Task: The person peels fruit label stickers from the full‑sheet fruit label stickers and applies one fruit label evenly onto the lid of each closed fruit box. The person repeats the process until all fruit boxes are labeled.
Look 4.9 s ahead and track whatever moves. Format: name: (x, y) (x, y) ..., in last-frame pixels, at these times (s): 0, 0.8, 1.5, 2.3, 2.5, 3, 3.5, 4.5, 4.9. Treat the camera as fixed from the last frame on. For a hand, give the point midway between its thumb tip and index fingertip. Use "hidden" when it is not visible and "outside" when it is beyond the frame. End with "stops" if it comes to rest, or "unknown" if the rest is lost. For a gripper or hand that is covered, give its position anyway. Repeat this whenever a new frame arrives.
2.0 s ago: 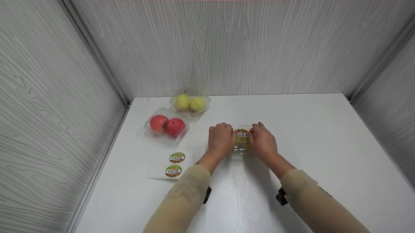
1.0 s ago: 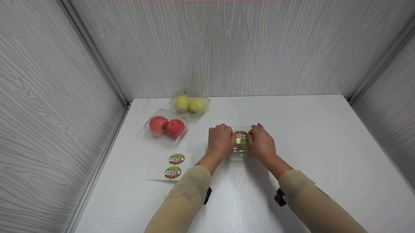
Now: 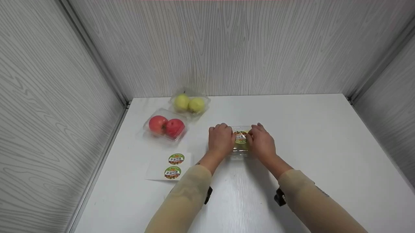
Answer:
right hand: (246, 133) (245, 133) (246, 132) (247, 124) stops

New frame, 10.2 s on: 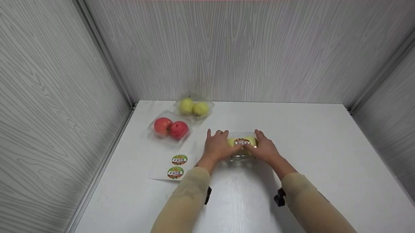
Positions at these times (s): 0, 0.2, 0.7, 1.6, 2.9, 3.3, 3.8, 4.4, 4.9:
left hand: (232, 135) (231, 135) (230, 135) (231, 132) (230, 155) stops
right hand: (248, 134) (248, 134) (249, 134) (251, 130) (255, 153) stops

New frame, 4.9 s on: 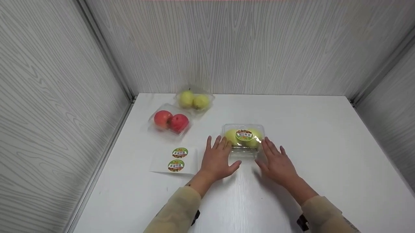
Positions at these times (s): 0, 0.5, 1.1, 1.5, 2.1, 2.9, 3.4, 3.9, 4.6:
clear plastic box of yellow pears: (243, 140) (248, 137) (260, 136) (271, 135) (284, 128) (292, 122) (295, 118) (298, 114) (300, 113)
oval fruit label sticker: (244, 135) (249, 133) (261, 132) (272, 130) (285, 124) (293, 118) (296, 114) (299, 110) (301, 108)
left hand: (232, 148) (237, 146) (249, 144) (260, 143) (273, 136) (281, 129) (285, 125) (288, 121) (288, 118)
right hand: (257, 147) (262, 146) (274, 145) (284, 144) (297, 136) (303, 130) (309, 125) (312, 120) (321, 119)

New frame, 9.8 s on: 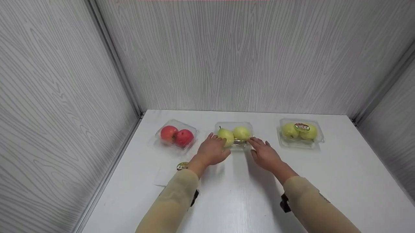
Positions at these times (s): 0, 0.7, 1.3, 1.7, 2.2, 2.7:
clear plastic box of yellow pears: (234, 136) (237, 140) (236, 142) (238, 145) (239, 148) (242, 152)
left hand: (224, 142) (226, 146) (224, 146) (224, 150) (225, 152) (227, 157)
right hand: (247, 142) (253, 141) (252, 142) (253, 147) (256, 150) (258, 156)

